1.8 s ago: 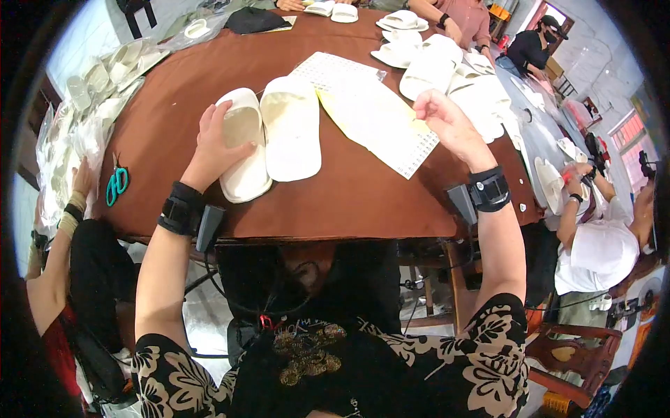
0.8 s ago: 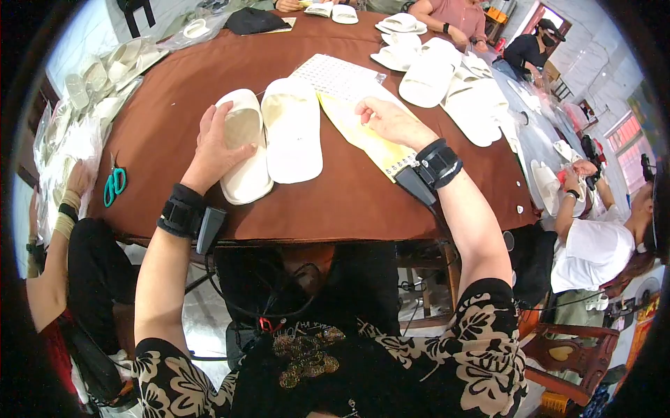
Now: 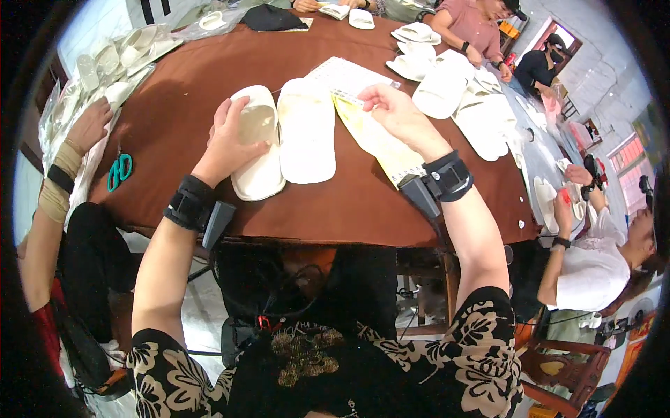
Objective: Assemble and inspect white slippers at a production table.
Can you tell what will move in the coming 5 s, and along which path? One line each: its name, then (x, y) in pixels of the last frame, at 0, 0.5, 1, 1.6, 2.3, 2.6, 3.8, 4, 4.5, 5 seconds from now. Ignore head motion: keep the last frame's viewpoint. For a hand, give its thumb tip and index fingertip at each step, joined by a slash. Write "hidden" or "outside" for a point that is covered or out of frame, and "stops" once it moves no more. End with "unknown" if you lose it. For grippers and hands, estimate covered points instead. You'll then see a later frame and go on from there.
left hand: (260, 145)/(246, 99) (264, 146)/(248, 98) (252, 120)/(243, 96) (257, 103)/(250, 96) (252, 104)/(250, 95) stops
right hand: (377, 113)/(364, 101) (320, 140)/(312, 130) (320, 136)/(312, 126) (316, 129)/(308, 125) (314, 130)/(309, 127) (314, 128)/(310, 126) (368, 120)/(364, 114) (366, 121)/(362, 116) (368, 119)/(367, 113) (382, 121)/(379, 116)

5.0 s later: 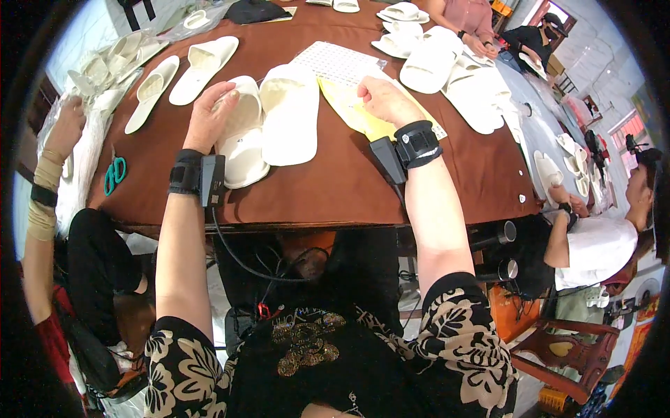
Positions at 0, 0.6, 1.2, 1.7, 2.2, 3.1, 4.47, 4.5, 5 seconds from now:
white slipper: (244, 133) (245, 133) (245, 133) (246, 133) (247, 133) (256, 122) hidden hidden hidden
white slipper: (290, 115) (290, 115) (290, 115) (290, 115) (290, 115) (305, 72) hidden hidden hidden
left hand: (235, 96)/(234, 89) (235, 96)/(234, 88) (238, 94)/(235, 87) (239, 95)/(235, 87) (239, 96)/(235, 88) (232, 92)/(223, 88) (169, 86)/(154, 78) (163, 90)/(148, 81) (152, 83)/(148, 79)
right hand: (369, 100)/(365, 95) (368, 97)/(363, 91) (297, 117)/(284, 118) (288, 118)/(284, 113) (302, 125)/(302, 119) (307, 52)/(304, 41) (381, 40)/(380, 23) (374, 45)/(373, 27) (373, 106)/(364, 83)

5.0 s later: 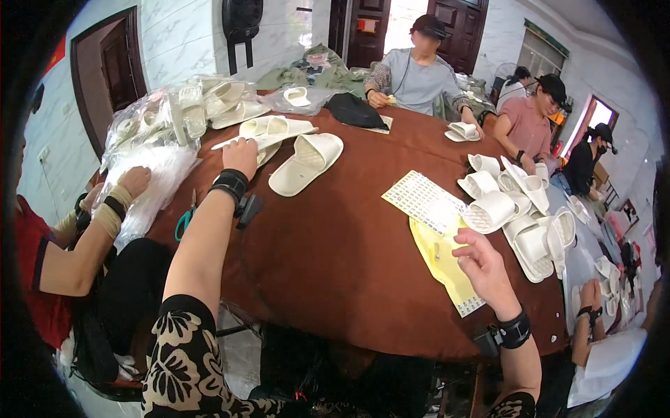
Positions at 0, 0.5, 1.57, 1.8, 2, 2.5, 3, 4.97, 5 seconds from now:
white slipper: (266, 133) (262, 67) (347, 257) (337, 263) (337, 263) (338, 266) (341, 259) (388, 256) (388, 256)
white slipper: (286, 125) (267, 115) (347, 214) (347, 214) (347, 214) (354, 210) (340, 209) (338, 250) (337, 249)
left hand: (253, 150)/(250, 144) (217, 85)/(210, 89) (258, 257)/(286, 236) (251, 245)/(280, 235) (282, 208)/(297, 196) (304, 223)/(307, 203) (303, 243)/(303, 226) (375, 257)/(377, 244) (375, 257)/(378, 244)
right hand: (461, 261)/(458, 240) (459, 272)/(456, 255) (456, 286)/(451, 269) (440, 298)/(433, 286) (411, 316)/(401, 302) (377, 301)/(365, 282) (399, 254)/(393, 238) (406, 264)/(394, 255) (406, 263)/(394, 255)

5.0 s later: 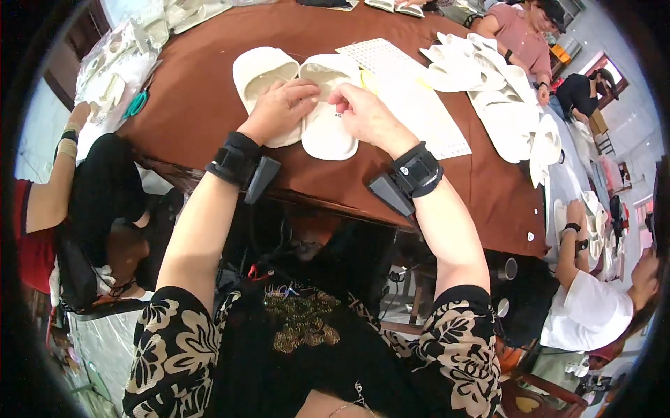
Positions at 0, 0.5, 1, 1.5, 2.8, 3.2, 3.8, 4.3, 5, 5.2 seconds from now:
left hand: (313, 103)/(317, 92) (310, 105)/(316, 92) (312, 103)/(317, 92) (314, 104)/(318, 94) (312, 103)/(316, 93) (312, 102)/(316, 93) (314, 104)/(316, 93) (311, 104)/(315, 93) (266, 85)/(258, 59) (260, 84)/(255, 59)
right hand: (347, 110)/(334, 101) (343, 110)/(336, 100) (344, 107)/(334, 100) (399, 88)/(397, 82) (386, 101)/(384, 94) (386, 96)/(385, 90) (339, 115)/(340, 111) (343, 107)/(343, 100) (355, 98)/(350, 86) (355, 97)/(353, 85)

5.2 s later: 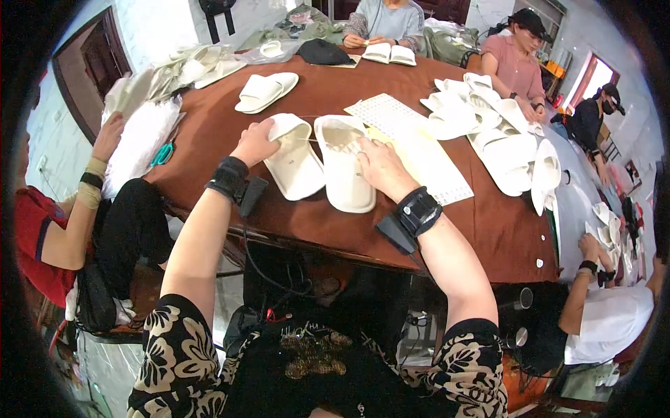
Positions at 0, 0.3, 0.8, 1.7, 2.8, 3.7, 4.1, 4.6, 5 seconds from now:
white slipper: (344, 162) (348, 158) (328, 149) (351, 142) hidden hidden hidden hidden hidden
white slipper: (292, 157) (296, 161) (303, 181) (313, 150) hidden hidden hidden hidden hidden
white slipper: (260, 94) (260, 94) (260, 94) (260, 94) (260, 94) (274, 93) (278, 110) (295, 154) (285, 153)
white slipper: (281, 84) (281, 84) (281, 84) (281, 84) (280, 85) (294, 91) (330, 101) (352, 153) (338, 136)
left hand: (277, 144)/(271, 120) (282, 150)/(274, 125) (295, 133)/(287, 114) (312, 118)/(311, 92) (243, 108)/(243, 112) (262, 104)/(266, 103) (248, 126)/(257, 122) (264, 160)/(271, 154) (240, 165)/(249, 153)
right hand: (363, 154)/(361, 142) (365, 144)/(363, 133) (352, 149)/(352, 134) (359, 139)/(349, 128) (419, 116)/(411, 113) (396, 133)/(389, 132) (380, 132)/(371, 129) (384, 134)/(382, 131) (376, 133)/(382, 122)

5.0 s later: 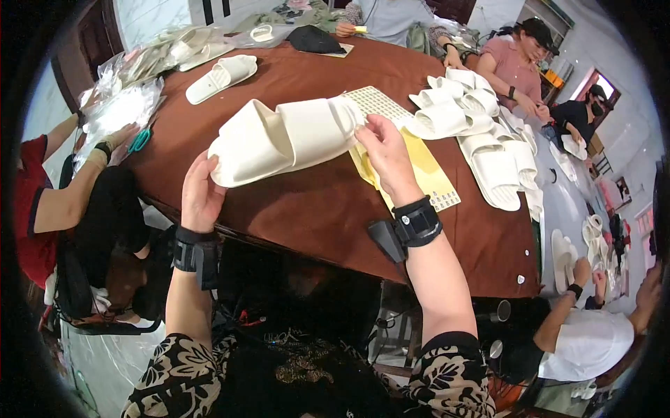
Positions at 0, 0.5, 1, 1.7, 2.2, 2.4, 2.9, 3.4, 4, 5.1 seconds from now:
white slipper: (260, 146) (258, 156) (233, 164) (264, 166) (267, 155) stops
white slipper: (319, 130) (328, 136) (340, 161) (315, 164) stops
left hand: (213, 156)/(223, 144) (216, 158)/(223, 147) (190, 109)/(198, 98) (258, 145)/(260, 122) (296, 210)/(292, 171) (289, 145)/(288, 132) (308, 125)/(305, 121) (310, 127)/(307, 121) (311, 128)/(309, 123) (314, 129)/(312, 125)
right hand: (359, 129)/(367, 117) (368, 126)/(360, 124) (388, 115)/(383, 110) (349, 140)/(360, 108) (343, 147)/(344, 121) (349, 142)/(349, 128) (318, 179)/(312, 170) (317, 179)/(310, 171) (316, 173)/(312, 165) (318, 171)/(311, 167)

